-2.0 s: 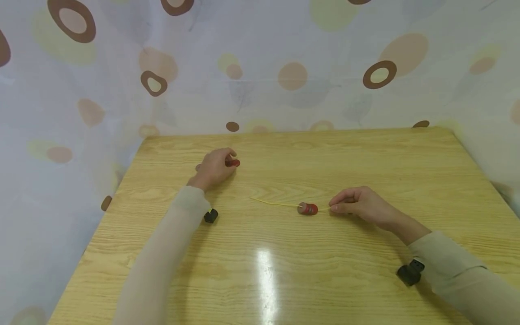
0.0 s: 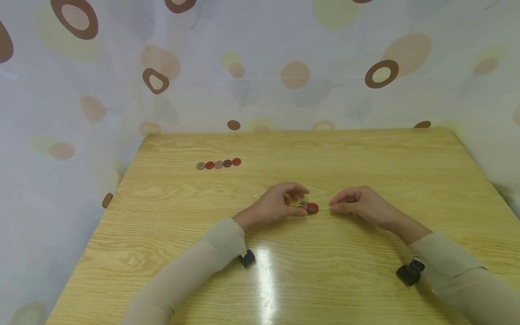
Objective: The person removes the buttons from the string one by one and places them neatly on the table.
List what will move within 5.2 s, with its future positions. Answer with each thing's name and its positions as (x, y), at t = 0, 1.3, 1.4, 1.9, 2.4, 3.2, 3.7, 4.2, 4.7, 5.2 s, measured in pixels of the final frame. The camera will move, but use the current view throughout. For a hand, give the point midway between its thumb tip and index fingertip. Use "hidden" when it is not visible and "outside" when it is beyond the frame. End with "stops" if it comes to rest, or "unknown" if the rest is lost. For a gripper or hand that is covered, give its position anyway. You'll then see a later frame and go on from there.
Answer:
pinkish-grey button: (303, 207) (303, 207) (303, 207) (303, 207) (299, 204) (292, 202) (289, 201) (285, 200) (282, 199) (278, 198)
left hand: (312, 201) (312, 207) (312, 207) (311, 206) (307, 203) (300, 202) (297, 201) (294, 200) (290, 199) (286, 198)

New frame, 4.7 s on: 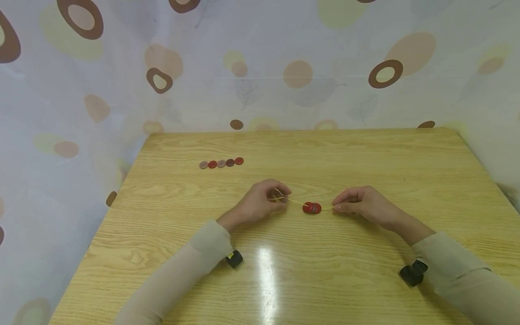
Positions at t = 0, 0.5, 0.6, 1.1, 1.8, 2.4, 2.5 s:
pinkish-grey button: (284, 199) (280, 198) (280, 198) (275, 197) (267, 195) (262, 193) hidden
left hand: (293, 198) (289, 198) (288, 198) (283, 196) (276, 194) (270, 193) unknown

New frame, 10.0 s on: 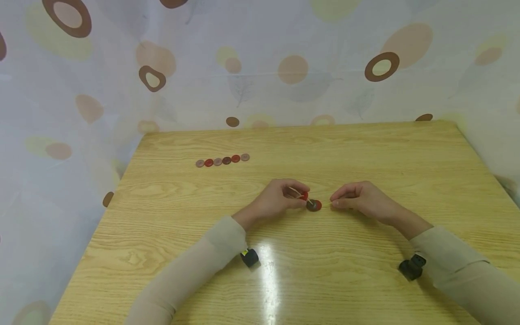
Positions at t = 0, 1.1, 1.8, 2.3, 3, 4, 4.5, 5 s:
red button: (304, 196) (291, 193) (285, 192) (281, 192) (277, 192) (270, 191) (266, 190) (263, 190)
yellow string: (303, 197) (299, 198) (297, 199) (295, 199) (293, 199) stops
left hand: (312, 196) (298, 192) (293, 192) (288, 192) (284, 191) (278, 191) (275, 191) (271, 190)

